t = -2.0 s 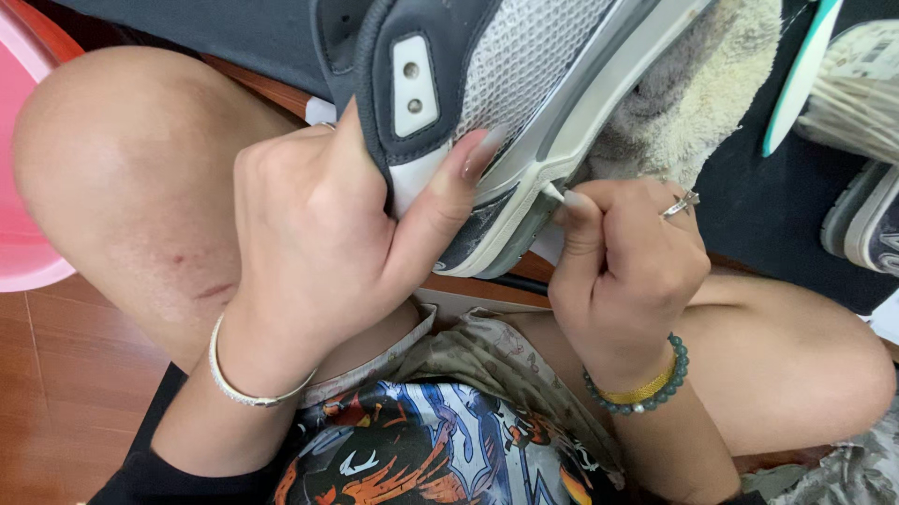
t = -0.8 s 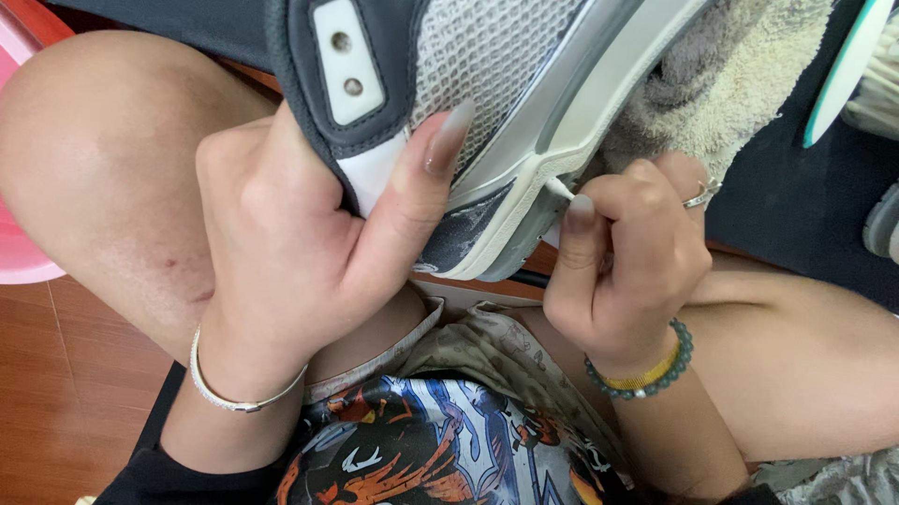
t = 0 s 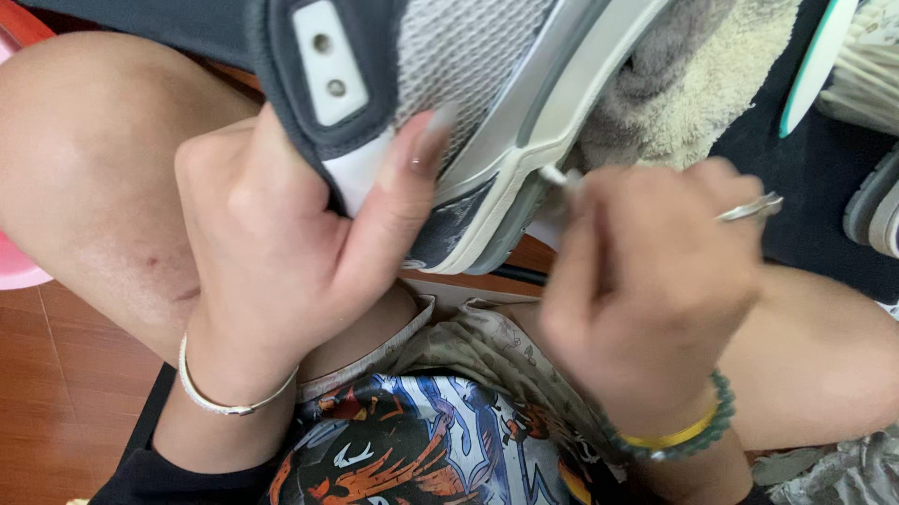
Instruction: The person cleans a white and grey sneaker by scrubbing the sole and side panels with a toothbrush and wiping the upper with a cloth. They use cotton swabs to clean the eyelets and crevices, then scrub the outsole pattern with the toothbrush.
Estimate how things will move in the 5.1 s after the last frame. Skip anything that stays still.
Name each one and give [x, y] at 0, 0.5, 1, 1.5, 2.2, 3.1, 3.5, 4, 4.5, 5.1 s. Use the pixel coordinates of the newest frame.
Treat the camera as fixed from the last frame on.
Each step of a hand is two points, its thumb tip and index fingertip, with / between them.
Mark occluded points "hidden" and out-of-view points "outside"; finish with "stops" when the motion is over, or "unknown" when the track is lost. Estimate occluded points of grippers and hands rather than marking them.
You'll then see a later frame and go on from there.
white and grey sneaker: [457, 84] [419, 79] [430, 49] outside [443, 28] outside outside outside outside outside
white cotton swab: [562, 180] [750, 76] [725, 94] stops
white cotton swab: hidden hidden hidden hidden hidden [801, 182] [708, 198] [703, 175] [662, 201] [641, 216]
left hand: [426, 140]/[375, 135] [363, 120]/[336, 119] [358, 111]/[334, 123] [371, 108]/[333, 114] [381, 82]/[334, 97] [360, 102]/[332, 104] [514, 106]/[441, 100] [540, 73]/[469, 84] [494, 48]/[453, 82] [510, 53]/[456, 94]
right hand: [573, 215]/[568, 220] [786, 140]/[802, 100] [732, 140]/[783, 120] [891, 133]/outside outside [770, 223]/[743, 207] [715, 236]/[686, 209] [660, 218]/[646, 207] [650, 197]/[621, 167] [620, 203]/[626, 206]

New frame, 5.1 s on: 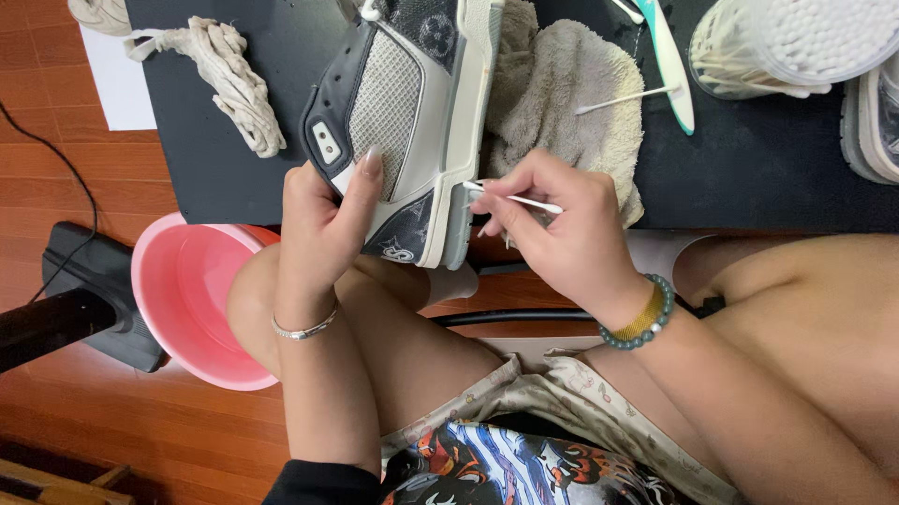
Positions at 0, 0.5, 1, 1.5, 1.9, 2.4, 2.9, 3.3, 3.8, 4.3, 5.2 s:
white and grey sneaker: [414, 98] [414, 99] [413, 103] [418, 109] [413, 114] [399, 130] [397, 130] [394, 127] [413, 81] [418, 93] [425, 83]
white cotton swab: [514, 198] [479, 192] [469, 187] [469, 181] [456, 235] [458, 197] [460, 187] [443, 231] [475, 162] [492, 90] [496, 105]
left hand: [376, 156]/[376, 185] [376, 159]/[374, 186] [385, 155]/[375, 185] [392, 154]/[381, 177] [389, 154]/[376, 178] [375, 151]/[372, 182] [374, 151]/[369, 186] [366, 144]/[366, 180] [379, 148]/[370, 174] [383, 162]/[367, 188] [391, 174]/[373, 189]
right hand: [491, 196]/[497, 196] [494, 204]/[509, 210] [473, 195]/[484, 205] [475, 193]/[490, 202] [467, 239]/[480, 249] [483, 212]/[484, 217] [470, 200]/[479, 215] [469, 231]/[469, 238] [490, 171]/[497, 180] [502, 104]/[511, 124] [505, 117]/[496, 124]

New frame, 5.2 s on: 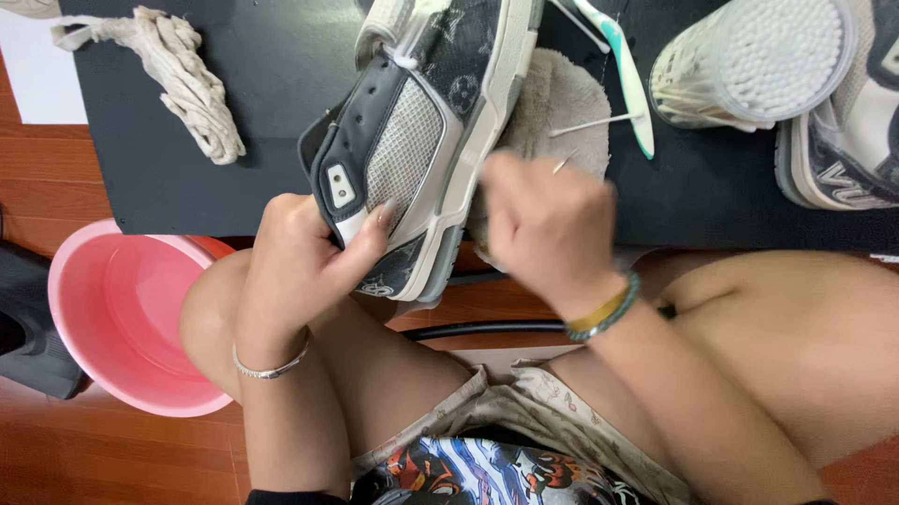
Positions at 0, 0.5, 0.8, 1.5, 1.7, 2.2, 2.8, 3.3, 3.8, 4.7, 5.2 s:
white and grey sneaker: [428, 123] [437, 123] [424, 128] [429, 131] [423, 132] [424, 137] [415, 135] [441, 128] [440, 120] [433, 110] [427, 104]
white cotton swab: [502, 151] [504, 159] [492, 187] [529, 144] [527, 176] [532, 167] [563, 111] [546, 119] [551, 76] [543, 75] [535, 99]
left hand: [389, 217]/[367, 230] [382, 218]/[365, 236] [376, 216]/[365, 234] [382, 220]/[370, 235] [381, 217]/[370, 226] [389, 223]/[370, 241] [388, 219]/[373, 221] [401, 222]/[368, 234] [388, 219]/[373, 227] [382, 215]/[369, 219] [378, 213]/[370, 208]
right hand: [510, 164]/[501, 171] [517, 177]/[512, 186] [513, 206]/[511, 215] [533, 152]/[537, 167] [527, 178]/[531, 192] [526, 169]/[529, 176] [564, 124]/[569, 125] [539, 134]/[536, 133] [540, 98]/[531, 111] [560, 73]/[561, 82] [549, 99]/[554, 103]

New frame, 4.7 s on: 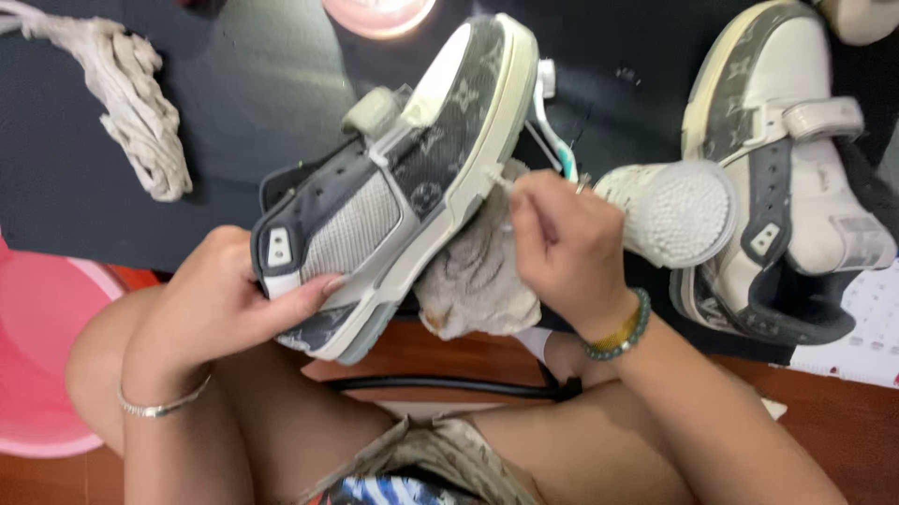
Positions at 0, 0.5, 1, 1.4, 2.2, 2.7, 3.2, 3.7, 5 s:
white and grey sneaker: [400, 194] [396, 186] [388, 188] [390, 188] [373, 199] [358, 212] [430, 211] [431, 229] [433, 228]
white cotton swab: [504, 182] [495, 203] [539, 181] [515, 164] [507, 157] [502, 152] hidden hidden hidden
stained beige cloth: [478, 274] [478, 274] [478, 274] [478, 274] [478, 274] [491, 236] [536, 202] [565, 202] [557, 209]
white and teal toothbrush: [562, 150] [562, 150] [562, 150] [562, 150] [562, 150] [562, 150] [562, 150] [562, 150] [603, 118]
left hand: [332, 285]/[317, 284] [327, 282]/[320, 273] [325, 281]/[317, 270] [324, 283]/[317, 270] [316, 255]/[300, 214] [291, 243]/[293, 214] [319, 209]/[368, 200] [427, 398]/[345, 279] [425, 363]/[342, 292]
right hand: [519, 192]/[518, 199] [507, 214]/[510, 219] [546, 191]/[543, 201] [533, 171]/[533, 174] [528, 239]/[546, 182] [492, 291]/[480, 242] [535, 254]/[521, 206] [499, 270]/[489, 235] [593, 145]/[634, 121]

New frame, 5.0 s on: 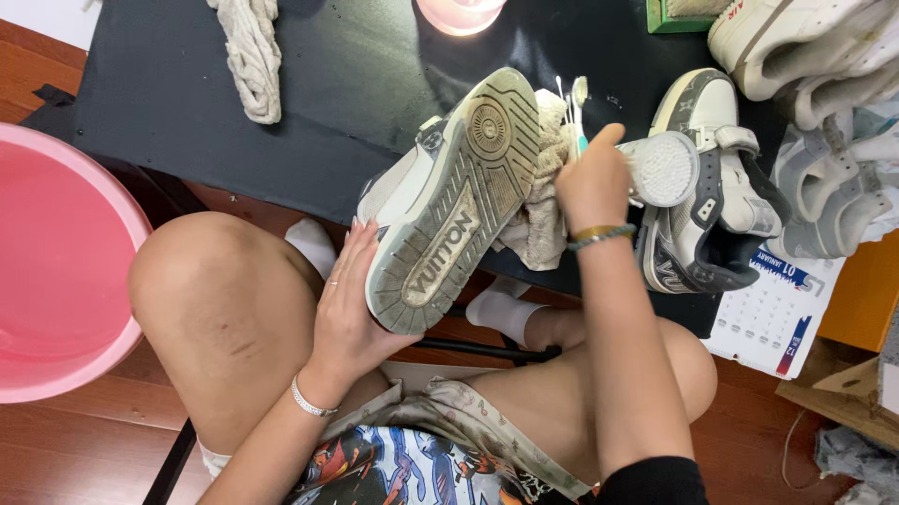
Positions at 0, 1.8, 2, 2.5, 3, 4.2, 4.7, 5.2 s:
white and grey sneaker: [452, 199] [449, 176] [447, 176] [449, 169] [447, 174] [435, 222] [438, 216] [428, 212]
white and teal toothbrush: [580, 140] hidden outside [632, 35] [603, 94] [554, 228] [521, 214] [514, 218]
left hand: [425, 315]/[375, 239] [432, 278]/[370, 197] [428, 273]/[368, 198] [432, 269]/[364, 192] [431, 272]/[363, 193] [395, 318]/[356, 222] [394, 305]/[350, 213] [394, 300]/[346, 212]
right hand: [568, 161]/[601, 147] outside outside [645, 30]/[626, 23] [631, 119]/[615, 106] [554, 249]/[548, 245] [524, 241]/[529, 252] [516, 234]/[520, 245]

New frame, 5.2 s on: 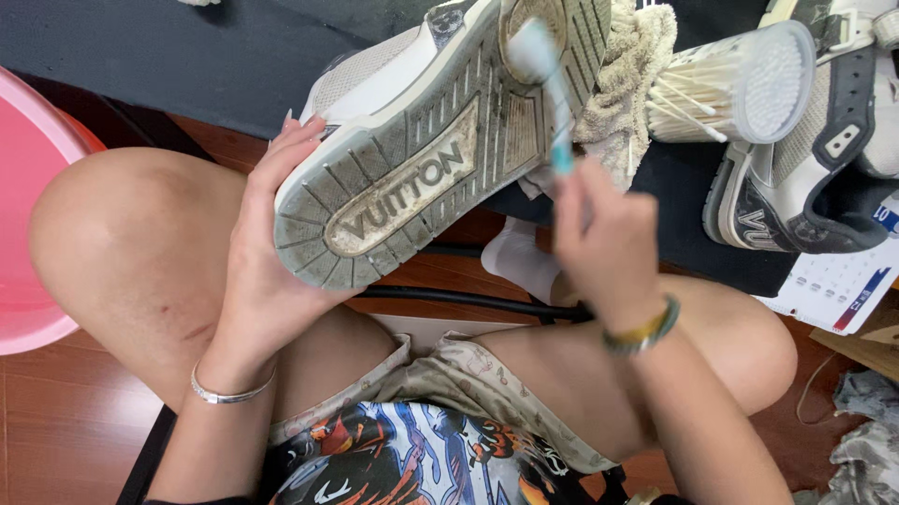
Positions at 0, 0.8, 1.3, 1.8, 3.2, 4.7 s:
white and teal toothbrush: [560, 147] [552, 116] [550, 163] [531, 179] [528, 168] [504, 222]
left hand: [393, 258]/[316, 139] [390, 256]/[316, 139] [391, 247]/[313, 140] [399, 241]/[316, 141] [410, 226]/[330, 145] [409, 220]/[327, 139]
right hand: [558, 168]/[563, 183] [565, 130]/[569, 151] [568, 171]/[569, 186] [525, 224]/[532, 236] [525, 210]/[538, 228] [496, 246]/[507, 260]

